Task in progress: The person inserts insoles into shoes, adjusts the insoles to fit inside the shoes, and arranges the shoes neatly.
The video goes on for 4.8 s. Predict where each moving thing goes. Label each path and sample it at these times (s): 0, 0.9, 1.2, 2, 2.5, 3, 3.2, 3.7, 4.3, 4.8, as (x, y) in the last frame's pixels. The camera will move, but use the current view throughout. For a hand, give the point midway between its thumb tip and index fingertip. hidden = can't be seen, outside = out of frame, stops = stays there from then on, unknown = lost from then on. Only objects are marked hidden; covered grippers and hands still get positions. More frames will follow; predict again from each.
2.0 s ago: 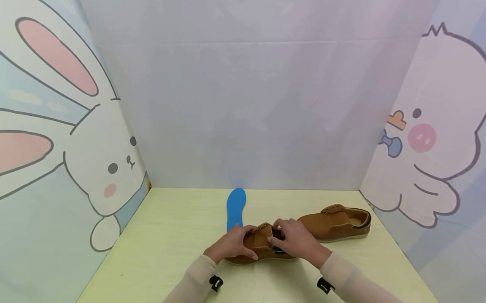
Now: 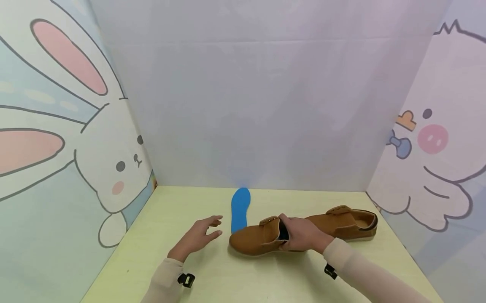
brown leather shoe: (267, 237) (304, 189) (308, 184) (321, 192) (322, 199) (323, 199) (324, 199) stops
left hand: (222, 227) (226, 233) stops
right hand: (281, 239) (318, 187) (321, 180) (332, 189) (336, 195) (342, 196) (345, 195) (347, 193) (350, 192) (335, 206)

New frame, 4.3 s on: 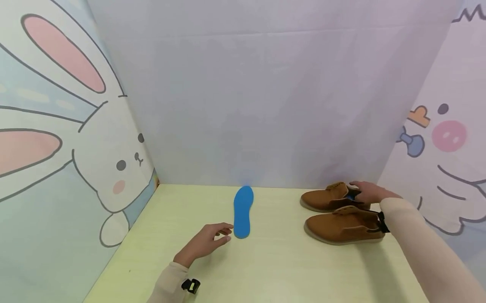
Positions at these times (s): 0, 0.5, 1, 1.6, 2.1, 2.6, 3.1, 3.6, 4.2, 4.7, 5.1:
brown leather shoe: (343, 226) (343, 226) (342, 228) (342, 227) (343, 229) (342, 229) (321, 227) (293, 238) (283, 243) (283, 241) (285, 239)
right hand: (357, 192) (342, 207) (344, 224) (346, 228) (346, 229) (345, 229) (324, 226) (297, 237) (284, 242) stops

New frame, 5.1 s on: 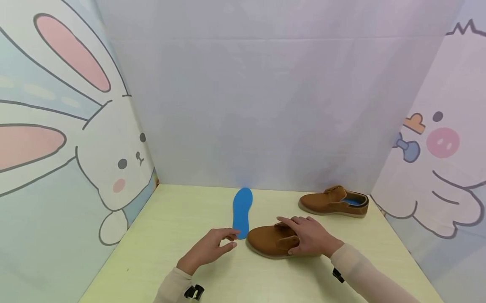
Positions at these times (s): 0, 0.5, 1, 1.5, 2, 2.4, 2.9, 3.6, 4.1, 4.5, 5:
brown leather shoe: (284, 240) (288, 234) (287, 228) stops
blue insole: (241, 213) (241, 213) (241, 213) (241, 213) (242, 210) (242, 215) (244, 226) (245, 228) (245, 227) stops
left hand: (239, 242) (239, 242) (239, 242) (257, 246) (255, 230) (248, 240) (256, 256) (245, 248) (237, 245) stops
right hand: (284, 239) (286, 229) (285, 222) (290, 221) (300, 224) (306, 222) (288, 226) (247, 236) (249, 236) (245, 235) (249, 230)

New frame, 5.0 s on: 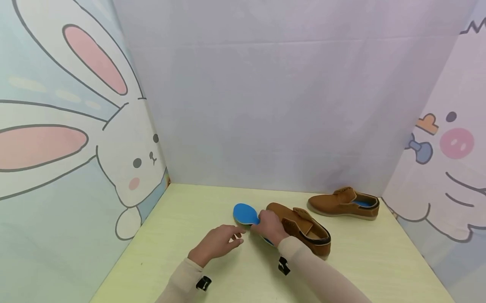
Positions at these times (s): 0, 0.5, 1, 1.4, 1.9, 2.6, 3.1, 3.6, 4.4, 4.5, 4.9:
brown leather shoe: (299, 228) (299, 228) (299, 228) (299, 228) (299, 228) (299, 228) (299, 228) (298, 228) (281, 222) stops
blue insole: (255, 222) (275, 201) (320, 195) (341, 217) (347, 236) (350, 242) (350, 242) (356, 244) stops
left hand: (244, 241) (247, 243) (251, 242) (252, 242) (252, 243) (254, 243) (255, 243) (259, 243) (263, 241) (264, 241) (274, 221)
right hand: (257, 229) (276, 206) (322, 201) (346, 224) (353, 242) (354, 247) (350, 243) (324, 224) (296, 218) (294, 219) (289, 206)

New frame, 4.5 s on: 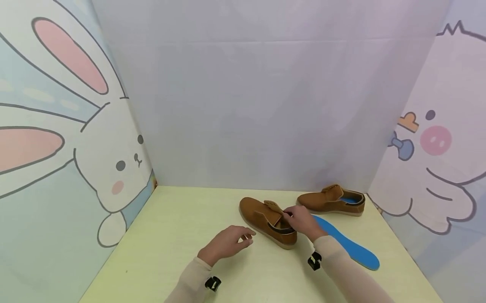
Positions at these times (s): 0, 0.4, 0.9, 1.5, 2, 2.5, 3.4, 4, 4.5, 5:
left hand: (254, 242) (264, 221) (260, 223) (255, 234) (259, 233) (262, 229) (273, 221) (274, 225) (263, 216) (254, 211)
right hand: (284, 218) (278, 206) (277, 209) (281, 211) (282, 216) (281, 215) (280, 217) (279, 221) (281, 216) (282, 216)

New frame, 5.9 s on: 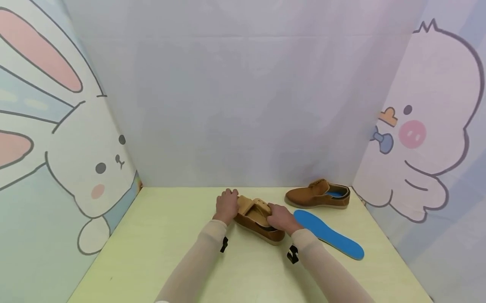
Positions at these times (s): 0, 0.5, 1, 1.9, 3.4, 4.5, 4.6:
blue insole: (329, 235) (329, 235) (329, 235) (329, 235) (324, 231) (318, 220) (317, 217)
left hand: (238, 202) (249, 213) (250, 213) unknown
right hand: (270, 213) (269, 214) (268, 214) (267, 208) (323, 235) (316, 225) (314, 222)

